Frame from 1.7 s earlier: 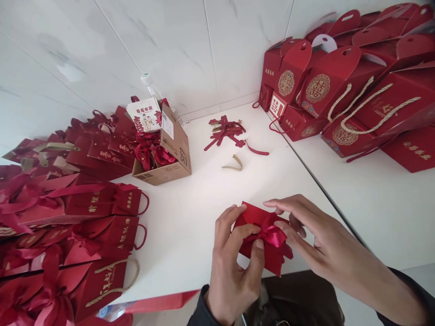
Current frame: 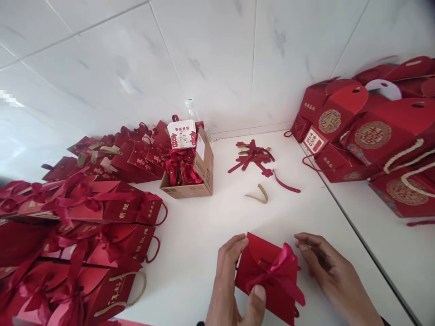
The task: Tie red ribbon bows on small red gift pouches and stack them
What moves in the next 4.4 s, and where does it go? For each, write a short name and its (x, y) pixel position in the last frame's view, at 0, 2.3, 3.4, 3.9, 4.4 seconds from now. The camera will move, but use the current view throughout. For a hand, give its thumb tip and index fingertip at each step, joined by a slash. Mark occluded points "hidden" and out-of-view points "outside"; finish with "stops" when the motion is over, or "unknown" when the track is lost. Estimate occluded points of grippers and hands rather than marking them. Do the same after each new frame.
red gift pouch with ribbon bow: (268, 276) hidden hidden (246, 216) (244, 217)

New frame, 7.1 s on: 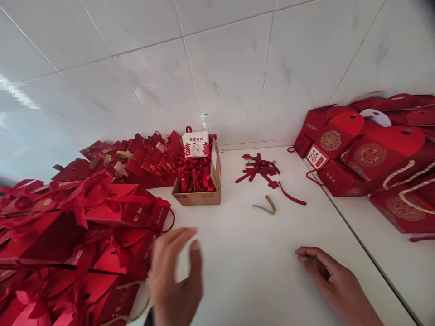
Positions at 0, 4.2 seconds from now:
short gold ribbon strip: (270, 206) (294, 276)
right hand: (300, 257)/(296, 256) (294, 280)/(292, 274)

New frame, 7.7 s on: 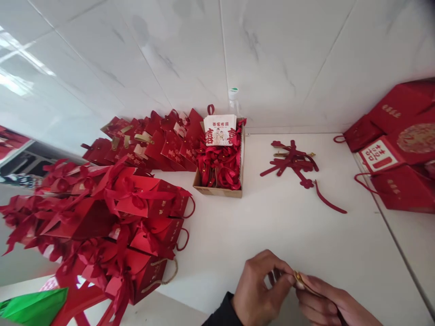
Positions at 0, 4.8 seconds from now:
short gold ribbon strip: (298, 278) (320, 255)
left hand: (290, 276)/(296, 279) (211, 140)/(205, 134)
right hand: (300, 271)/(305, 291) (307, 242)/(295, 240)

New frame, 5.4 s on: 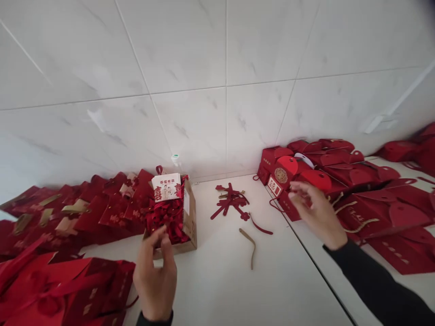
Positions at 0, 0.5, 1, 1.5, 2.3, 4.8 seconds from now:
red gift pouch with gold emblem: (285, 172) (286, 170) (256, 218) (230, 287) stops
left hand: (165, 237)/(164, 228) (201, 303)/(202, 295) (213, 281)/(211, 270) outside/(207, 274) (165, 237)/(157, 233) (142, 322)/(156, 307)
right hand: (289, 191)/(287, 184) (287, 163)/(291, 158) (265, 199)/(269, 195) (249, 317)/(242, 313) (259, 249)/(257, 247) unknown

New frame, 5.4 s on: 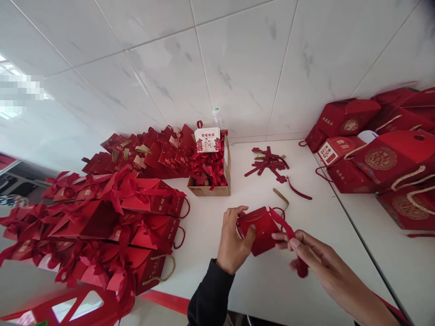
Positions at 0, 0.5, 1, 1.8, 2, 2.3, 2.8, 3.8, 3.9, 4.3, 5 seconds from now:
red gift pouch with gold emblem: (258, 230) (260, 232) (260, 232) (264, 239) (264, 239) (266, 239) (265, 238) (255, 242) (257, 243) (262, 243) (264, 242)
long red satin ribbon: (292, 240) (297, 272) (303, 290) (306, 262) (304, 263) (302, 249) (301, 248) (249, 239) (244, 238) (242, 240) (240, 238)
left hand: (252, 226)/(250, 211) (267, 263)/(269, 247) (278, 259)/(282, 260) (260, 244)/(268, 232) (261, 243)/(269, 233) (263, 242)/(273, 232) (260, 241)/(267, 240) (249, 243)/(247, 227) (252, 246)/(248, 229) (239, 229)/(242, 236) (207, 235)/(212, 242)
right hand: (288, 236)/(286, 255) (300, 277)/(295, 280) (284, 279)/(287, 289) (297, 260)/(313, 282) (296, 259)/(311, 282) (295, 247)/(299, 261) (287, 243)/(286, 242) (256, 233)/(253, 242) (254, 232)/(254, 244) (257, 232)/(251, 228) (289, 246)/(286, 249)

